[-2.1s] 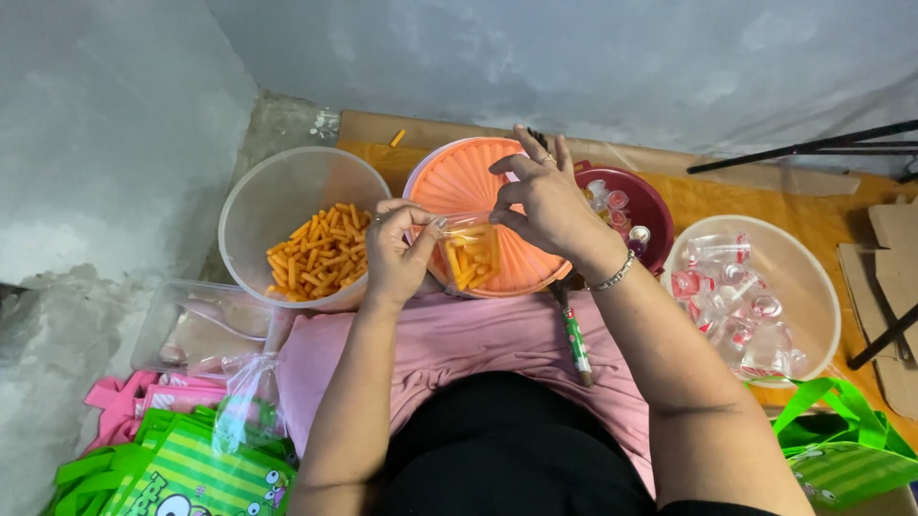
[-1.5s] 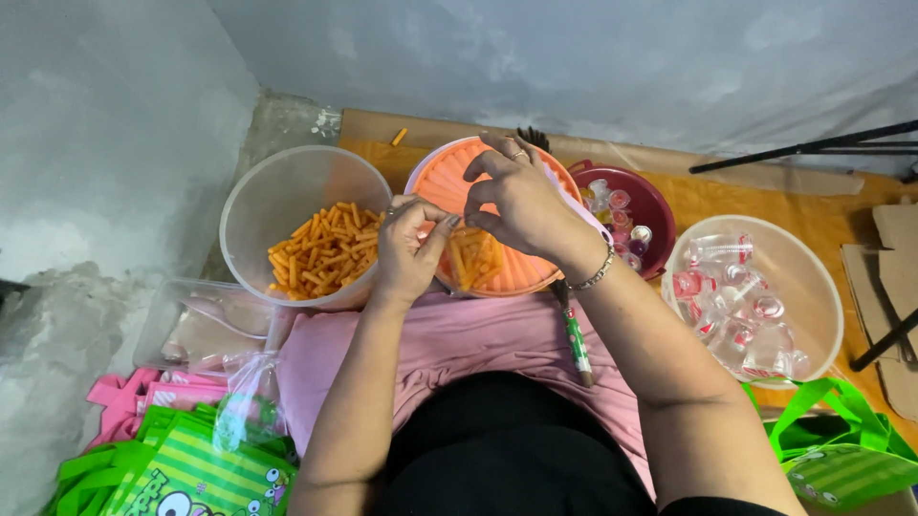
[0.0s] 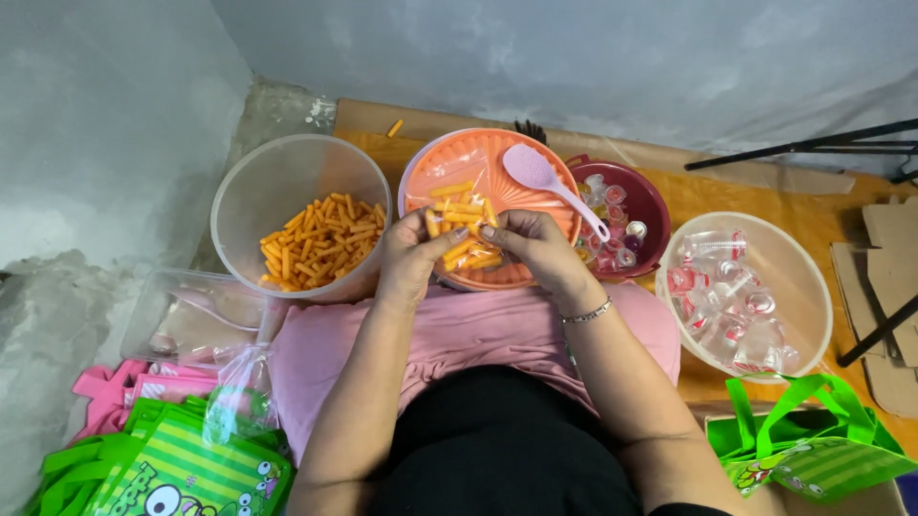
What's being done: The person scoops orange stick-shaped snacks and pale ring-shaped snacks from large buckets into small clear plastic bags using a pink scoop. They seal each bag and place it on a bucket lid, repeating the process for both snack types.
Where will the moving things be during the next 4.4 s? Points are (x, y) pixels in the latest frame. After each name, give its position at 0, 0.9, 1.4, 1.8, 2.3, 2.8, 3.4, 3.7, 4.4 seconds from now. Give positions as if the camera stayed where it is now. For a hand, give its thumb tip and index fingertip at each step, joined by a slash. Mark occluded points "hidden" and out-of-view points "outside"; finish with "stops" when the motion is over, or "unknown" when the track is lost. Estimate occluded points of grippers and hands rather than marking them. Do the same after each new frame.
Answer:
small clear bag of orange stick snacks: (462, 229) (458, 229) (446, 236) (398, 235) (393, 257) (267, 342) (279, 306) (247, 319) (266, 318)
pink plastic scoop: (548, 182) (548, 182) (548, 182) (564, 173) (560, 177) (395, 233) (333, 223) (219, 168) (248, 180)
round orange ribbed lid: (492, 208) (492, 208) (492, 208) (492, 208) (473, 204) (321, 258) (273, 214) (256, 215) (291, 209)
left hand: (471, 232)/(456, 212) (417, 206)/(431, 199) (425, 209)/(428, 214) (373, 212)/(375, 223) (371, 228)/(374, 238) (238, 327)/(239, 343) (264, 290)/(263, 290) (222, 312)/(224, 316) (242, 310)/(237, 304)
right hand: (480, 230)/(485, 237) (470, 257)/(471, 240) (494, 204)/(510, 189) (590, 204)/(595, 187) (565, 210)/(572, 195) (416, 262)/(429, 223) (359, 247)/(364, 218) (279, 182)/(275, 175) (301, 193)/(305, 197)

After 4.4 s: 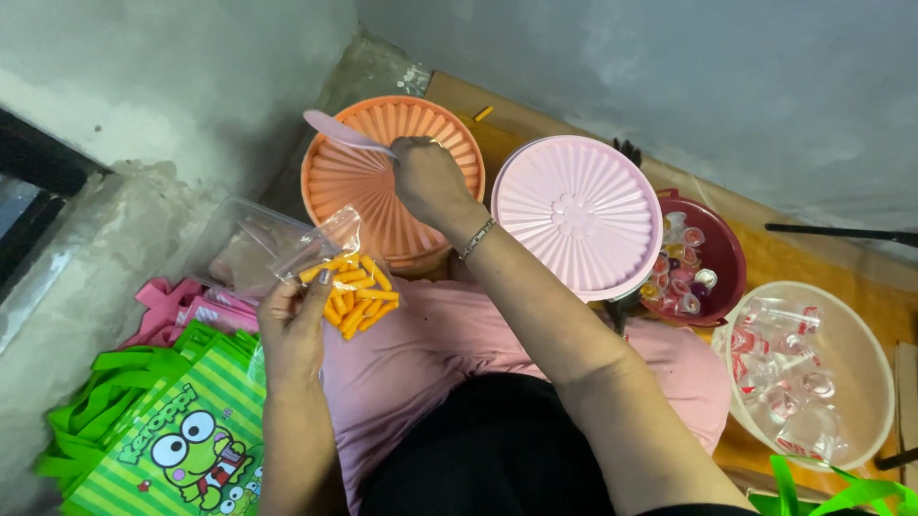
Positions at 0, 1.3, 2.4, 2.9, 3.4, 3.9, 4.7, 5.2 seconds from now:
small clear bag of orange stick snacks: (349, 282) (522, 231) (373, 195) stops
pink plastic scoop: (353, 138) (652, 235) (636, 236) (626, 229) stops
small clear bag for pale ring snacks: hidden hidden hidden hidden (292, 333) (359, 347) (445, 336) (481, 345)
left hand: (332, 270)/(326, 263) (508, 204)/(506, 195) (372, 197)/(295, 182) (254, 282)/(254, 281) (352, 331)/(328, 309) (342, 317)/(347, 312) (445, 332)/(430, 320) (491, 358)/(473, 352)
right hand: (398, 163)/(399, 167) (662, 260)/(670, 249) (655, 255)/(662, 239) (640, 250)/(638, 241) (600, 294)/(590, 294) (537, 322)/(529, 314) (472, 358)/(464, 354) (498, 339)/(504, 335)

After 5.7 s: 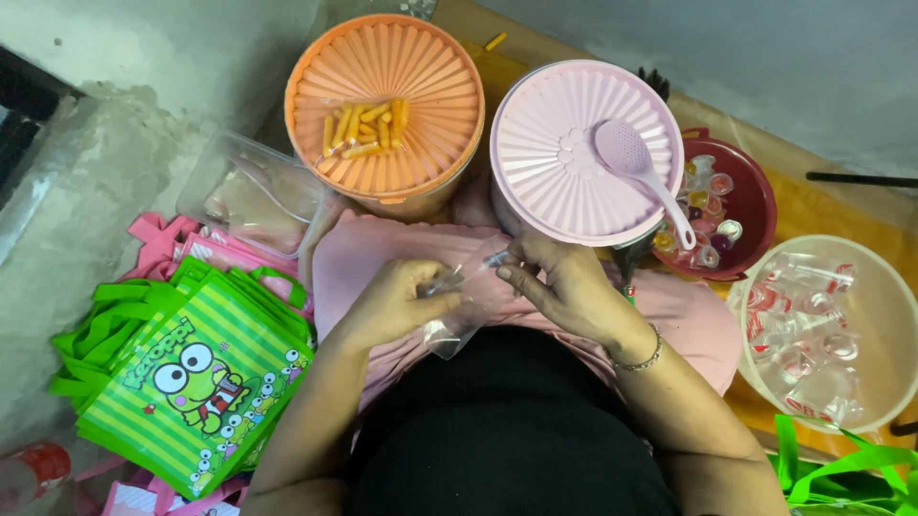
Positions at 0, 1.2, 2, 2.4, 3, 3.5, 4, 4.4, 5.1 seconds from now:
pink plastic scoop: (640, 168) (634, 167) (570, 228) (806, 163) (708, 185) (583, 166) (577, 177) (569, 192) (601, 145)
round pink ribbed lid: (587, 151) (587, 151) (592, 144) (792, 91) (719, 197) stops
small clear bag for pale ring snacks: (462, 304) (465, 285) (452, 282) (448, 278) (463, 277) (446, 267) (463, 274) (457, 272) (528, 176)
left hand: (464, 301)/(456, 292) (492, 307)/(472, 243) (475, 304)/(458, 247) (472, 299)/(451, 242) (490, 302)/(471, 239) (476, 289)/(450, 224) (497, 293)/(476, 229) (488, 295)/(467, 230) (558, 204)/(529, 124)
right hand: (498, 267)/(504, 272) (640, 198)/(653, 169) (590, 253)/(600, 236) (793, 181)/(801, 203) (730, 197)/(734, 193) (588, 161)/(587, 163) (560, 176)/(561, 171) (562, 179)/(559, 172) (613, 145)/(605, 141)

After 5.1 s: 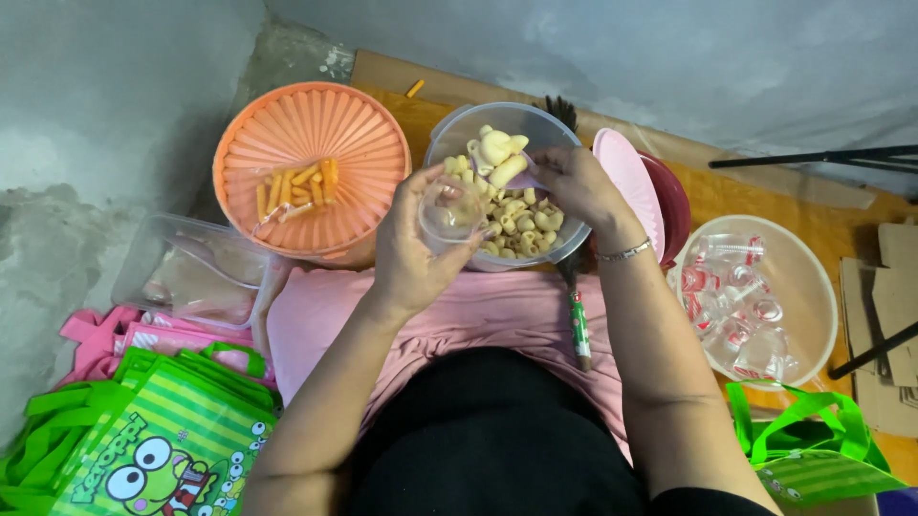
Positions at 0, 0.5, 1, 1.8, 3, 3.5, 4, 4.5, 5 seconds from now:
pink plastic scoop: (518, 171) (603, 141) (571, 154) (542, 140) (498, 202) (513, 183) (567, 137) (548, 149) (541, 151)
small clear bag for pale ring snacks: (450, 212) (518, 164) (505, 172) (494, 176) (412, 154) (407, 152) (509, 165) (509, 169) (466, 164)
left hand: (484, 232)/(442, 166) (545, 190)/(515, 119) (531, 203)/(502, 136) (524, 197)/(481, 140) (453, 149)/(387, 112) (445, 149)/(370, 112) (533, 180)/(494, 117) (531, 190)/(490, 125) (497, 178)/(454, 127)
right hand: (528, 169)/(522, 165) (621, 133)/(614, 121) (591, 154)/(578, 147) (554, 150)/(550, 130) (500, 202)/(497, 198) (528, 174)/(527, 172) (593, 133)/(589, 122) (568, 149)/(565, 143) (556, 152)/(555, 149)

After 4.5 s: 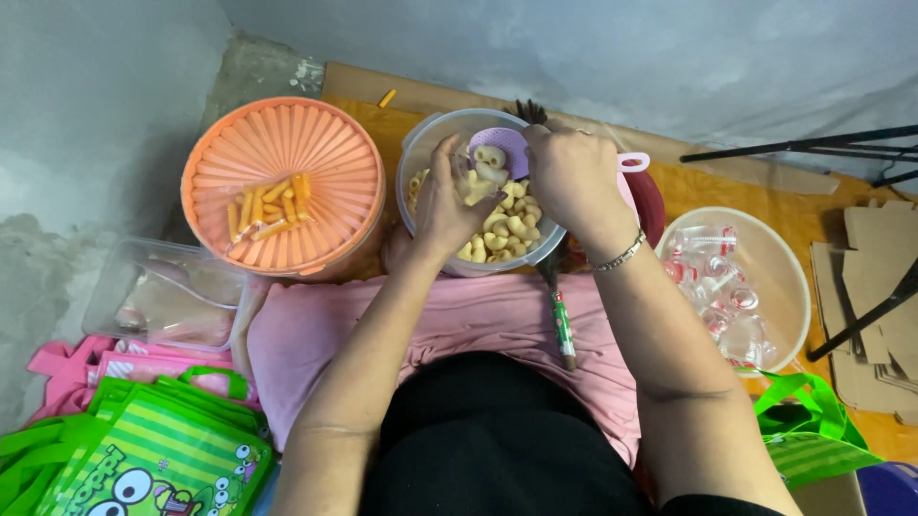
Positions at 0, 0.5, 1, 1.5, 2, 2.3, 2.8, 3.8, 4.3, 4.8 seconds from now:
pink plastic scoop: (516, 153) (511, 155) (478, 212) (468, 202) (519, 130) (512, 126) (490, 156) (534, 203) (519, 218) (510, 237)
small clear bag for pale ring snacks: (479, 175) (436, 173) (408, 206) (384, 184) (431, 172) (474, 158) (465, 182) (487, 234) (487, 260) (492, 275)
left hand: (503, 195)/(458, 133) (467, 185)/(420, 137) (397, 176)/(386, 146) (422, 187)/(369, 141) (472, 195)/(413, 133) (501, 182)/(452, 129) (498, 185)/(445, 128) (502, 247)/(486, 210) (500, 270)/(494, 209) (502, 263)/(496, 203)
right hand: (535, 153)/(533, 148) (526, 156)/(525, 153) (461, 218)/(474, 220) (477, 191)/(477, 187) (534, 129)/(527, 120) (528, 126)/(531, 115) (473, 197)/(498, 153) (494, 210)/(492, 174) (496, 234)/(489, 210) (501, 250)/(473, 227)

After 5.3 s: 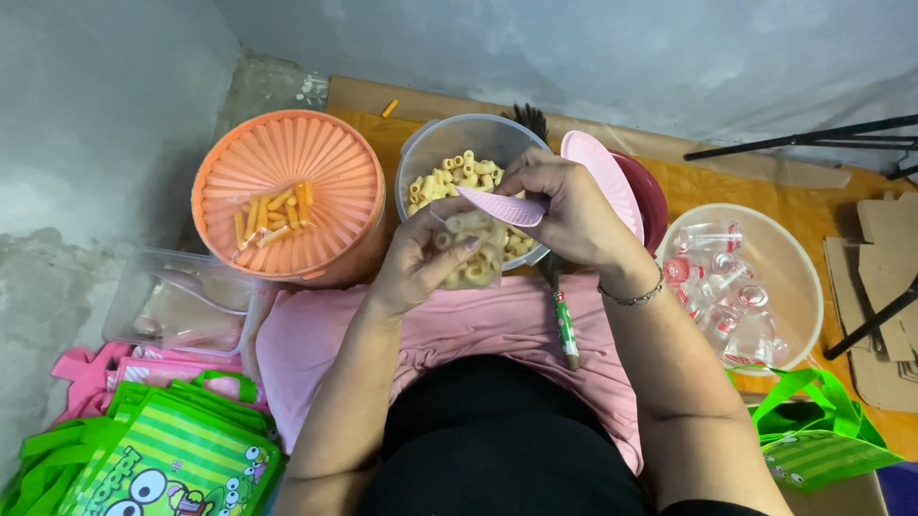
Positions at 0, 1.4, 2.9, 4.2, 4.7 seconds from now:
pink plastic scoop: (516, 209) (530, 184) (463, 260) (480, 180) (518, 166)
round pink ribbed lid: (604, 193) (604, 193) (493, 176) (472, 185) (466, 185)
small clear bag for pale ring snacks: (470, 248) (472, 240) (345, 259) (354, 257) (441, 231)
left hand: (484, 244)/(484, 210) (475, 235)/(467, 237) (301, 240)/(304, 229) (326, 236)/(332, 232) (432, 185)/(434, 200)
right hand: (496, 217)/(495, 202) (484, 198)/(488, 202) (486, 270)/(468, 241) (495, 193)/(490, 190) (507, 189)/(525, 147)

